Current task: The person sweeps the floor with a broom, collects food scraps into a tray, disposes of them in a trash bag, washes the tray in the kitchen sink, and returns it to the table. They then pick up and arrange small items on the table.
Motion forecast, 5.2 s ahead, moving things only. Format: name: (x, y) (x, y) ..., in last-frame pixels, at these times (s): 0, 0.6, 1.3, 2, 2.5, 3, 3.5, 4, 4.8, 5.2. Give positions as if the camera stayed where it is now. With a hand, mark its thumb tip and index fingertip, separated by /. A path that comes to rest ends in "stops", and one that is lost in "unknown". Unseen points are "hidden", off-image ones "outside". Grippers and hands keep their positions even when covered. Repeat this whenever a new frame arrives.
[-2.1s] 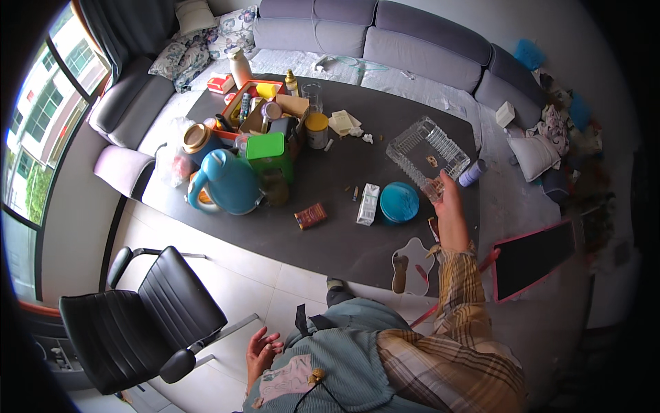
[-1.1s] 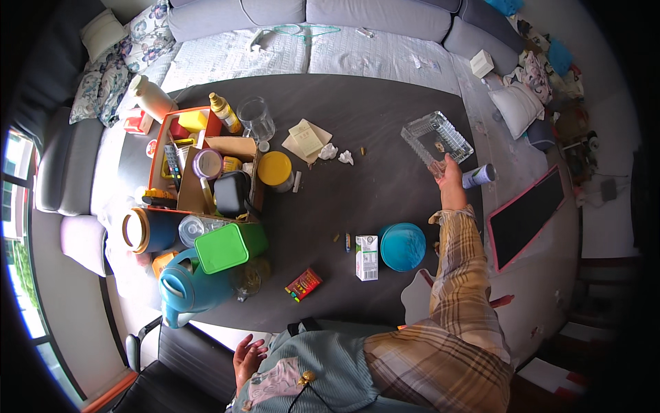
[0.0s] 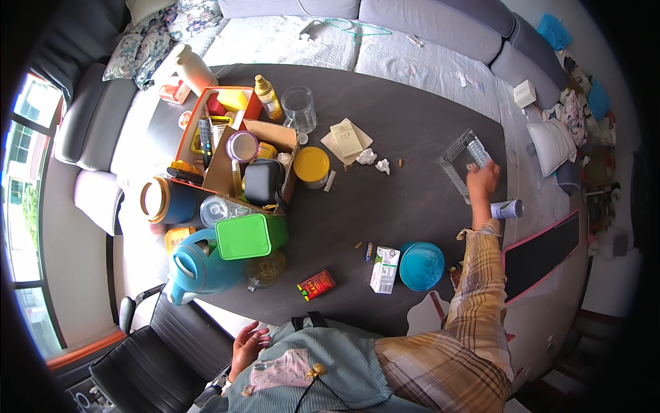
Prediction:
beige paper napkin: (346, 142) (341, 150) (313, 284) (273, 303) (333, 322) (333, 336) (324, 338) (296, 328) (274, 325) (268, 324)
pale yellow paper slip: (345, 137) (341, 139) (310, 294) (285, 338) (328, 340) (363, 340) (391, 361) (448, 386) (448, 386) hidden
white medicine box: (385, 269) (385, 269) (385, 269) (385, 269) (385, 269) (385, 269) (385, 269) (385, 269) (394, 299) (429, 269)
left hand: (257, 334)/(257, 323) (249, 333)/(250, 323) (306, 288)/(310, 279) (281, 326)/(292, 321) (279, 316)/(289, 319) (324, 330)/(333, 317) (312, 330)/(321, 329) (279, 323)/(288, 320) (256, 323)/(265, 319) (250, 323)/(258, 318)
right hand: (474, 164)/(483, 161) (344, 158)/(358, 136) (340, 299)/(311, 272) (322, 339)/(301, 300) (346, 344)/(352, 312) (374, 339)/(359, 319) (393, 363)/(392, 357) (374, 309)/(399, 299) (391, 320)/(408, 306) (441, 281)/(436, 272)

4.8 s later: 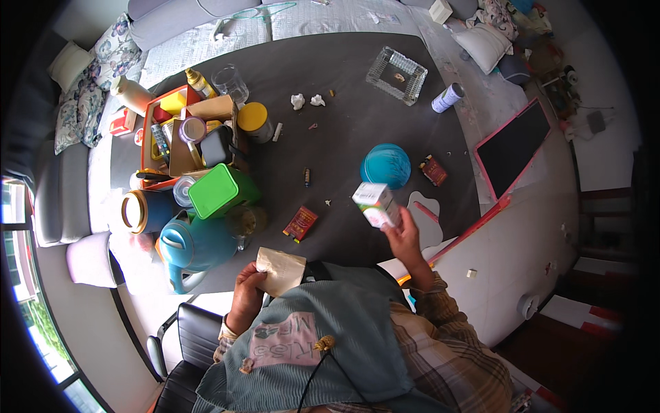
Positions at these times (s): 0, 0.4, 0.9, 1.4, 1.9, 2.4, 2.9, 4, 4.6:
beige paper napkin: (280, 271) (274, 275) (262, 277) (282, 196) (301, 90) (300, 169) (332, 113) (306, 141) (330, 141)
white medicine box: (376, 204) (393, 165) stops
larger crumpled white tissue: (298, 101) (298, 101) (298, 101) (298, 101) (298, 101) (319, 191) (347, 241) stops
smaller crumpled white tissue: (318, 100) (318, 100) (318, 100) (318, 100) (314, 114) (286, 208) stops
small white stick wrapper: (277, 131) (277, 131) (277, 131) (277, 131) (277, 131) (278, 168) (281, 174) stops
left hand: (264, 275)/(270, 267) (259, 279)/(264, 271) (254, 284)/(257, 277) (270, 256)/(274, 242) (253, 277)/(256, 269) (252, 277)/(254, 271) (250, 280)/(253, 275) (255, 283)/(252, 281) (252, 280)/(250, 275)
right hand: (384, 226)/(393, 207) (410, 171)/(403, 168) (389, 158)/(394, 143) (307, 186)/(299, 183) (306, 89)/(310, 87) (305, 159)/(302, 157) (339, 105)/(342, 102) (310, 142)/(308, 139) (327, 137)/(328, 137)

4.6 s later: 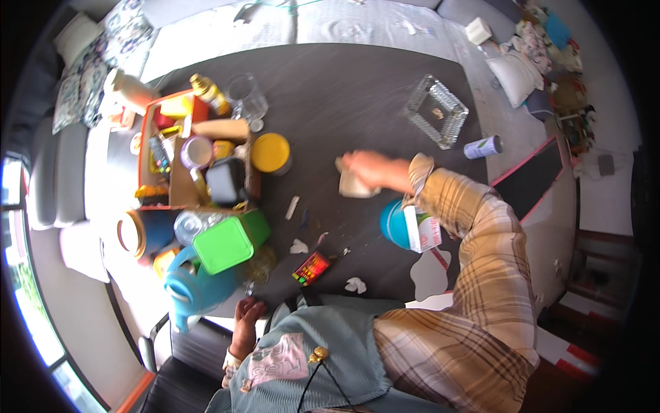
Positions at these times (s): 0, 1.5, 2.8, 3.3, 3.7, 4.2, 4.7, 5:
beige paper napkin: (354, 181) (325, 210) stops
red cigarette pack: (310, 268) (310, 268) (307, 285) (305, 295) (305, 288) (309, 289) (207, 153) (207, 153)
small blue and yellow crayon: (304, 217) (326, 259) (351, 253) (292, 245) (214, 165) hidden hidden hidden
left hand: (255, 308)/(253, 300) (296, 301)/(287, 285) (291, 298)/(299, 290) (289, 306)/(297, 298) (291, 302)/(298, 293) (276, 294)/(303, 291) (281, 300)/(291, 289) (270, 298)/(271, 289)
right hand: (349, 171)/(349, 168) (330, 251)/(326, 249) (360, 255)/(357, 246) (300, 232)/(304, 234) (242, 173)/(243, 159) (325, 284)/(310, 264) (266, 158)/(268, 145) (297, 253)/(296, 239)

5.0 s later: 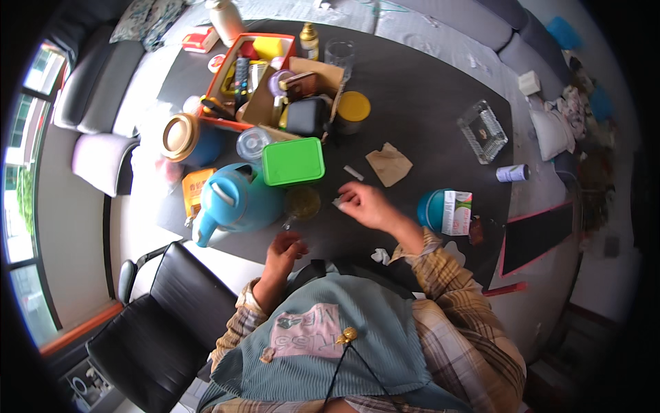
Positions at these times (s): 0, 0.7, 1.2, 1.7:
beige paper napkin: (389, 164) (381, 159) (384, 151) (384, 151)
left hand: (299, 242)/(301, 235) (289, 251)/(291, 247) (291, 258)/(293, 255) (290, 259)/(292, 256)
right hand: (344, 203)/(345, 191) (387, 166)/(384, 155) (360, 169)/(359, 165) (352, 170)/(351, 166)

